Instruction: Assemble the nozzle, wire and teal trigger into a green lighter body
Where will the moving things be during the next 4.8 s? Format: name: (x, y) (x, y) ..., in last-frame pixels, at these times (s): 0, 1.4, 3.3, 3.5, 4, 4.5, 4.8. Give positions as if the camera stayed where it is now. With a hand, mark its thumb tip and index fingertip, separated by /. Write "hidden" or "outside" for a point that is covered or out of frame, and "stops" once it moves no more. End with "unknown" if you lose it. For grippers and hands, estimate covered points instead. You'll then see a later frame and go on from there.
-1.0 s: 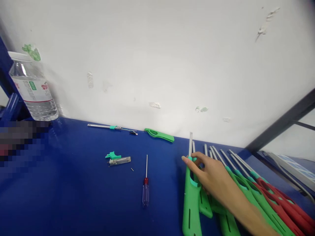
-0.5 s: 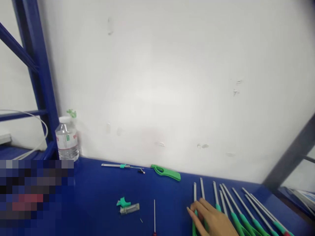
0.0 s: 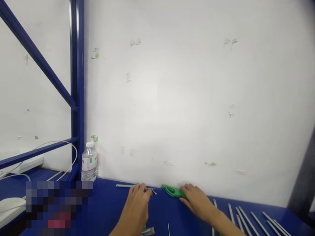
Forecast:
metal nozzle with teal collar and wire: (135, 187) (120, 224) outside outside outside outside outside
green lighter cover shell: (176, 193) outside outside stops
left hand: (154, 205)/(151, 197) outside/(124, 217) outside outside outside outside outside
right hand: (180, 199)/(179, 192) outside unknown

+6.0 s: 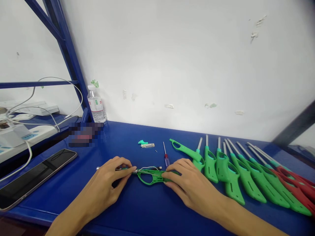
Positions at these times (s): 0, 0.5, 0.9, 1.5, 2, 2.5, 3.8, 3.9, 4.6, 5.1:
open green lighter body: (157, 176) (157, 177) (158, 178) (158, 178) (159, 179) (159, 181) (159, 184) (159, 185) (158, 186) (160, 187)
teal trigger: (142, 142) (142, 142) (142, 142) (142, 142) (142, 142) (142, 142) (131, 143) (131, 143) (139, 178) (140, 187)
left hand: (130, 174)/(136, 169) (130, 175)/(136, 173) (128, 176)/(138, 172) (132, 171)/(128, 171) (134, 175)/(136, 175) (136, 175)/(135, 172) (135, 146)/(131, 141) (136, 147)/(133, 141) (141, 171)/(135, 178) (134, 179)/(137, 187)
right hand: (167, 182)/(162, 180) (167, 182)/(161, 180) (167, 182)/(162, 180) (167, 183)/(162, 181) (166, 183)/(163, 181) (164, 190)/(159, 174) (168, 181)/(158, 182) (168, 181)/(158, 183) (164, 183)/(157, 181) (166, 182)/(159, 179)

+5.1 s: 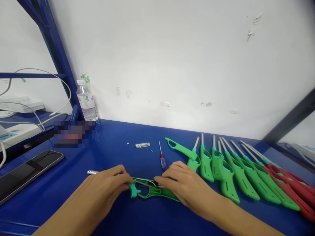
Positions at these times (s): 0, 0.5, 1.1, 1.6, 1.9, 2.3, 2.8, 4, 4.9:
teal trigger: (134, 190) (144, 188) (146, 186) (144, 183) (146, 182) (147, 181) (147, 183) (147, 179) (150, 180)
left hand: (127, 182)/(130, 190) (134, 181)/(139, 188) (132, 180)/(146, 180) (132, 177)/(141, 181) (132, 178)/(147, 177) (129, 180)/(146, 178) (124, 184)/(147, 178) (131, 177)/(148, 175) (141, 182)/(147, 181)
right hand: (161, 184)/(154, 181) (165, 180)/(156, 180) (159, 186)/(156, 182) (162, 179)/(159, 180) (163, 181)/(158, 182) (162, 183)/(157, 183) (163, 182)/(159, 185) (164, 181)/(158, 182) (163, 177)/(158, 178)

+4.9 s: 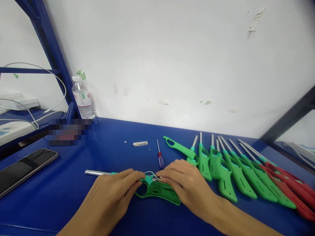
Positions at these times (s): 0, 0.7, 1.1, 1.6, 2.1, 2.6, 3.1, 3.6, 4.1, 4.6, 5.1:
metal nozzle with teal collar and wire: (115, 174) (116, 173) (117, 171) (119, 168) stops
open green lighter body: (155, 189) (155, 189) (155, 189) (155, 189) (155, 189) (155, 189) (155, 191) (155, 191) (156, 190) (155, 188) (154, 181)
teal trigger: (147, 180) (144, 182) (146, 181) (145, 177) (148, 177) (149, 180) (147, 185) (147, 187) (148, 187) (148, 185) (148, 182)
left hand: (138, 181)/(144, 180) (133, 178)/(142, 180) (135, 177)/(143, 179) (133, 174)/(142, 174) (135, 173)/(143, 174) (137, 175)/(145, 176) (130, 177)/(145, 179) (130, 180)/(146, 182) (142, 189)/(145, 189) (144, 185)/(147, 182) (149, 187)/(148, 180)
right hand: (160, 177)/(155, 177) (162, 178)/(156, 176) (159, 176)/(156, 177) (160, 175)/(159, 179) (158, 178)/(158, 182) (157, 180)/(159, 185) (155, 192)/(157, 192) (155, 196)/(157, 196) (155, 193)/(157, 194) (158, 187)/(158, 191) (160, 182)/(159, 187)

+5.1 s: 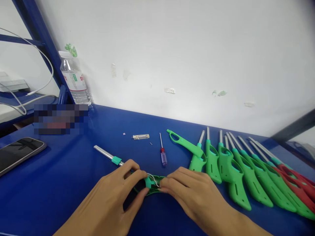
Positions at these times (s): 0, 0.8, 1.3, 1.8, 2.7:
metal nozzle with teal collar and wire: (119, 162) (117, 171) (117, 171) (108, 170) (113, 173)
open green lighter body: (157, 186) (158, 185) (158, 182) (159, 179) (159, 176)
teal trigger: (149, 183) hidden hidden (151, 173) (151, 173)
right hand: (163, 186)/(161, 189) (167, 179)/(163, 191) unknown

